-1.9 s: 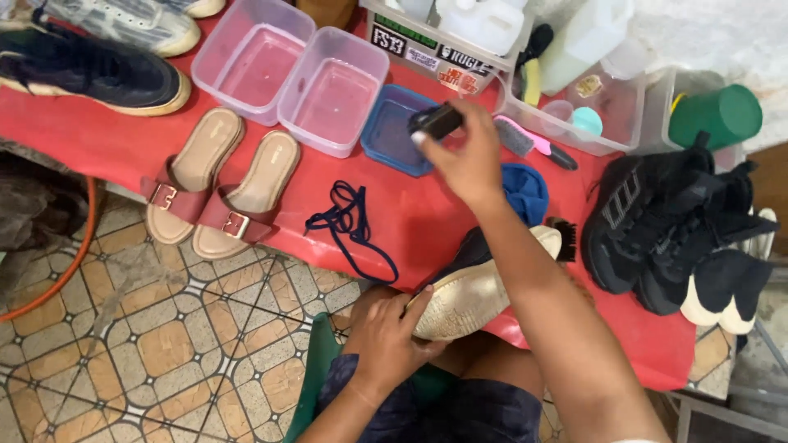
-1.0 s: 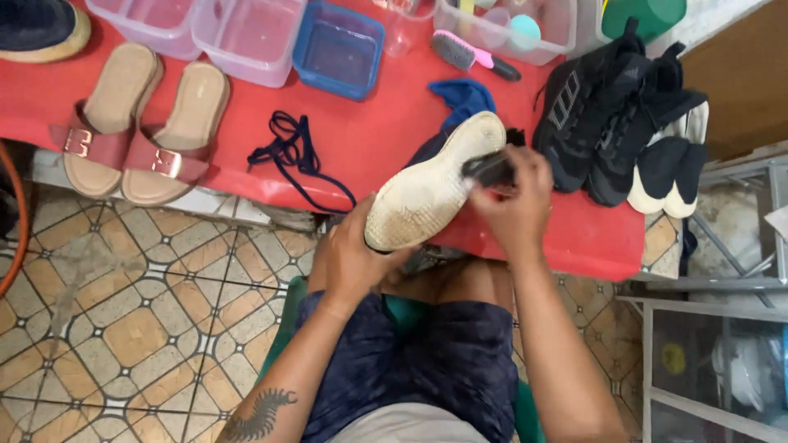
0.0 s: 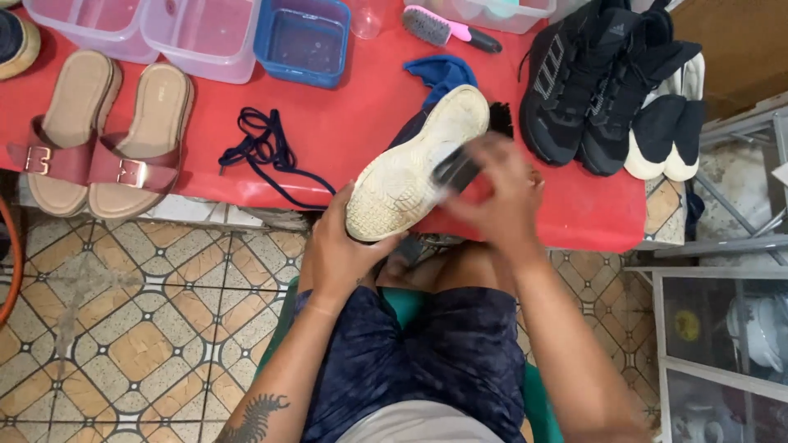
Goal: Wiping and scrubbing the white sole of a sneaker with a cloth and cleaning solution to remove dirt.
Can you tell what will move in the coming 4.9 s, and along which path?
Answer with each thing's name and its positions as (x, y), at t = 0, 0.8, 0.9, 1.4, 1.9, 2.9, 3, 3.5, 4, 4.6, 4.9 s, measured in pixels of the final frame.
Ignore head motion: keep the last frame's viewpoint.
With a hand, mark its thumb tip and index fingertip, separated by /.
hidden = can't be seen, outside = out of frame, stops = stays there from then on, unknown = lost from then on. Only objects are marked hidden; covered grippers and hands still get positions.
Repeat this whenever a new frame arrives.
black scrub brush: (457, 169) (435, 205) (437, 195) (430, 176) (417, 180) (404, 195) (443, 153) (394, 189) (428, 140) (420, 149) (412, 153)
right hand: (440, 196)/(465, 145) (420, 244)/(437, 180) (420, 233)/(441, 172) (412, 203)/(437, 153) (401, 210)/(416, 152) (385, 231)/(398, 170) (421, 177)/(449, 129) (376, 224)/(388, 162) (403, 152)/(435, 113) (402, 160)/(425, 119) (398, 179)/(412, 128)

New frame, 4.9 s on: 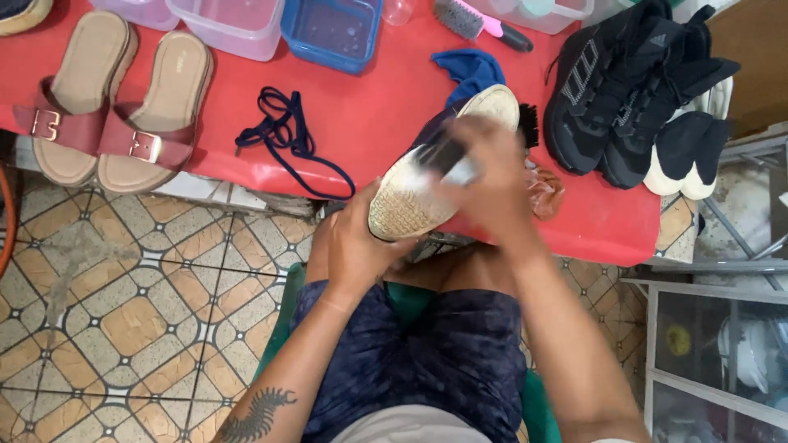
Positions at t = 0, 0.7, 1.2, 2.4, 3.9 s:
black scrub brush: (443, 153) (469, 161) (502, 103) (473, 121) (481, 109)
right hand: (425, 178)/(448, 126) (453, 192)/(468, 133) (479, 124)/(516, 76) (461, 147)/(479, 93) (468, 133)/(476, 77)

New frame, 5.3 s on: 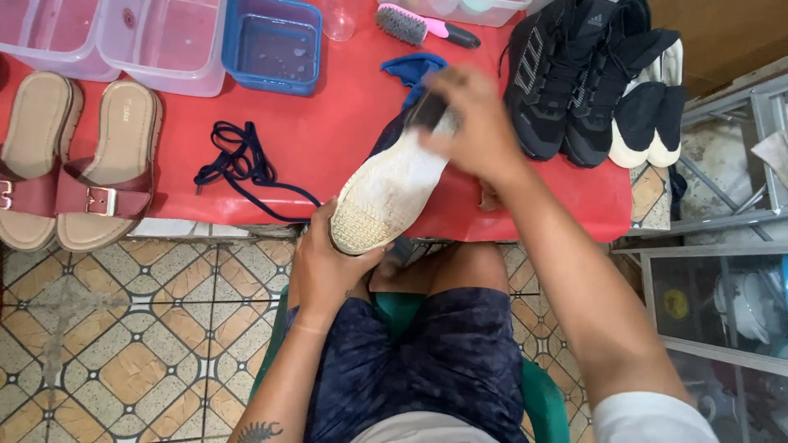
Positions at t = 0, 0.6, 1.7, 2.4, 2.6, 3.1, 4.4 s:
black scrub brush: (430, 110) (420, 130) (456, 160) (455, 95) (443, 90) (476, 92) (349, 202)
right hand: (418, 135)/(424, 80) (415, 162)/(411, 100) (449, 192)/(448, 133) (449, 116)/(455, 70) (438, 111)/(444, 64) (467, 107)/(482, 65) (336, 233)/(338, 169)

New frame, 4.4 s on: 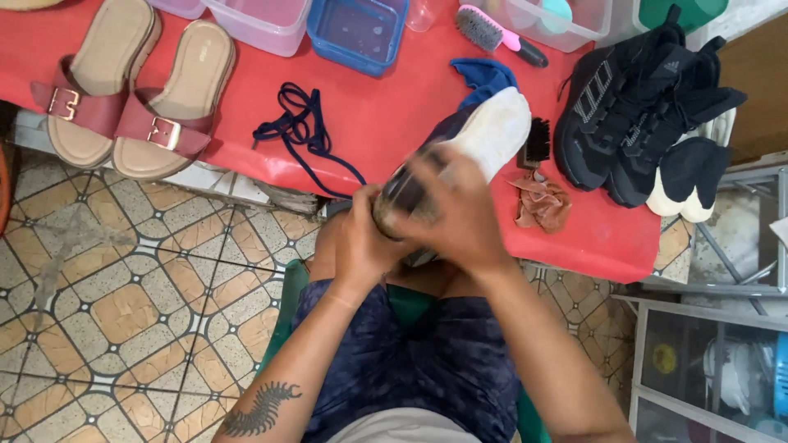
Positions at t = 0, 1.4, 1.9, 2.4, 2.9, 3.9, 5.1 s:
black scrub brush: (408, 188) (445, 151) (401, 203) (438, 167) (407, 197) (426, 158) (492, 203)
right hand: (386, 216)/(405, 153) (415, 183)/(444, 124) (386, 238)/(384, 179) (410, 200)/(436, 137) (389, 232)/(405, 171) (405, 201)/(424, 140) (459, 224)/(497, 182)

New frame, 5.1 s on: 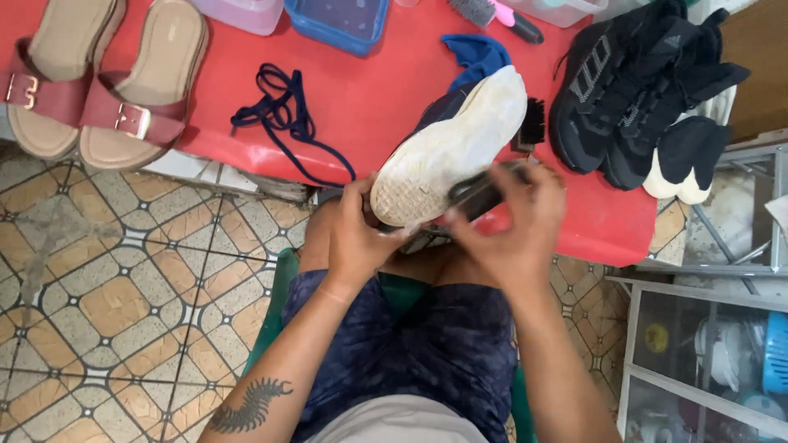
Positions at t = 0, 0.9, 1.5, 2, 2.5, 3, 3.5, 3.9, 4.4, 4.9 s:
black scrub brush: (485, 191) (438, 188) (438, 185) (404, 198) (394, 204) (394, 195) (400, 167) (387, 198) (393, 192) (399, 176)
left hand: (420, 221)/(375, 177) (404, 226)/(372, 176) (411, 220)/(376, 170) (401, 216)/(373, 168) (401, 222)/(374, 170) (397, 222)/(375, 175) (401, 219)/(372, 172) (395, 217)/(377, 174) (403, 219)/(376, 171) (406, 216)/(378, 175)
right hand: (451, 213)/(490, 169) (407, 216)/(438, 165) (411, 217)/(437, 162) (389, 238)/(395, 179) (385, 244)/(377, 192) (385, 235)/(373, 175) (384, 209)/(385, 143) (381, 244)/(370, 181) (389, 237)/(372, 176) (388, 221)/(383, 153)

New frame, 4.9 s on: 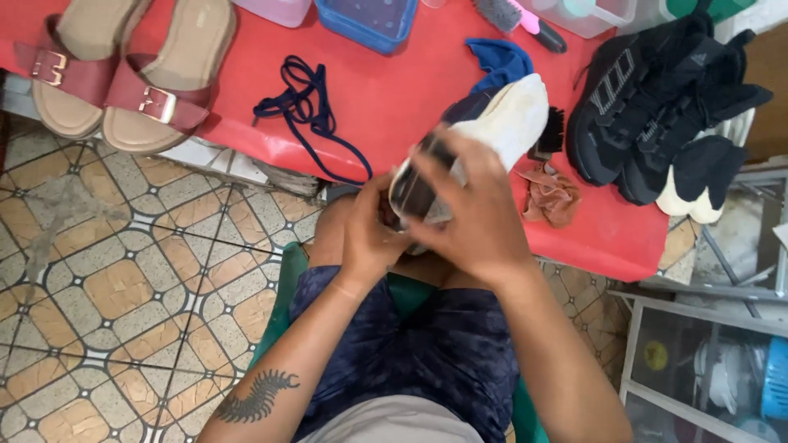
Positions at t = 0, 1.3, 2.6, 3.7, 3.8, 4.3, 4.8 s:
black scrub brush: (422, 176) (396, 190) (481, 190) (461, 209) (463, 211) (521, 164) (548, 116)
left hand: (422, 217)/(397, 173) (418, 219)/(385, 169) (427, 224)/(389, 172) (393, 222)/(401, 166) (393, 218)/(398, 167) (425, 231)/(405, 166) (435, 226)/(391, 158)
right hand: (407, 220)/(409, 152) (384, 231)/(390, 163) (449, 217)/(493, 167) (432, 234)/(462, 183) (434, 236)/(463, 180) (495, 186)/(531, 135) (502, 149)/(543, 97)

